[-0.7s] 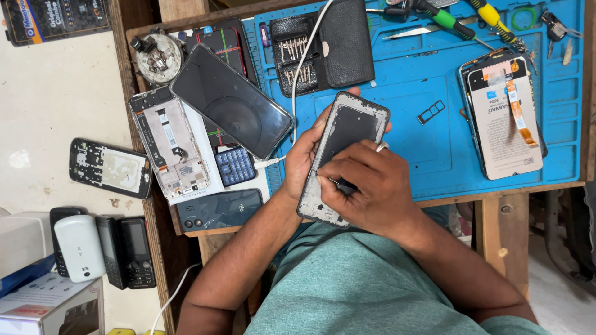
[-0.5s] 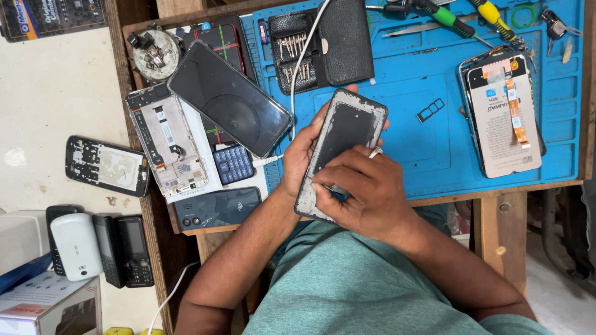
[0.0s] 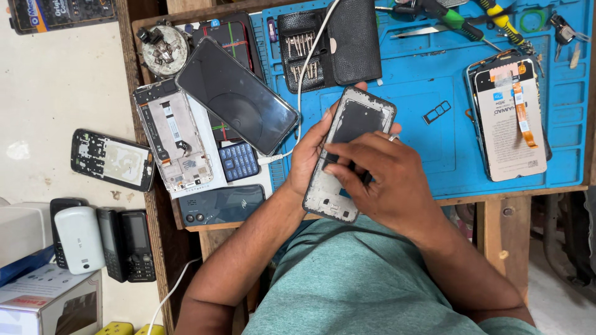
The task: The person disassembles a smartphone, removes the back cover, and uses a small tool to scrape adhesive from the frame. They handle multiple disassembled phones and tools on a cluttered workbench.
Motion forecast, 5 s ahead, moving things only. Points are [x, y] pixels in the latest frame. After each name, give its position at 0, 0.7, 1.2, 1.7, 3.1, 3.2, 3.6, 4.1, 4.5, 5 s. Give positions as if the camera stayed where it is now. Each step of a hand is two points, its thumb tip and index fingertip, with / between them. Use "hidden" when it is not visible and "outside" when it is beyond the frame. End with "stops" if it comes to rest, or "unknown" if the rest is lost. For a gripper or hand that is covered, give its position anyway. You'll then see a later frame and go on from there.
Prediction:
grey and black smartphone frame: [349, 154] [348, 152] [341, 158] [337, 154] [359, 136] [360, 136] [357, 138] stops
small black scraping tool: [345, 163] [343, 183] [339, 171] [344, 173] [352, 174] [352, 174] [350, 171] [360, 161] [356, 173] [354, 167]
left hand: [326, 109]/[364, 88] [323, 110]/[359, 84] [320, 115]/[354, 91] [312, 126]/[352, 107] [332, 110]/[370, 92] [332, 111]/[370, 92] [330, 115]/[365, 99] [331, 120]/[361, 100] stops
right hand: [328, 172]/[328, 152] [323, 177]/[326, 171] [319, 166]/[323, 162] [321, 165]/[324, 154] [329, 169]/[333, 163] [329, 169]/[334, 163] [330, 161]/[338, 160] [339, 150]/[347, 150] [334, 167]/[340, 162] [333, 158]/[340, 157]

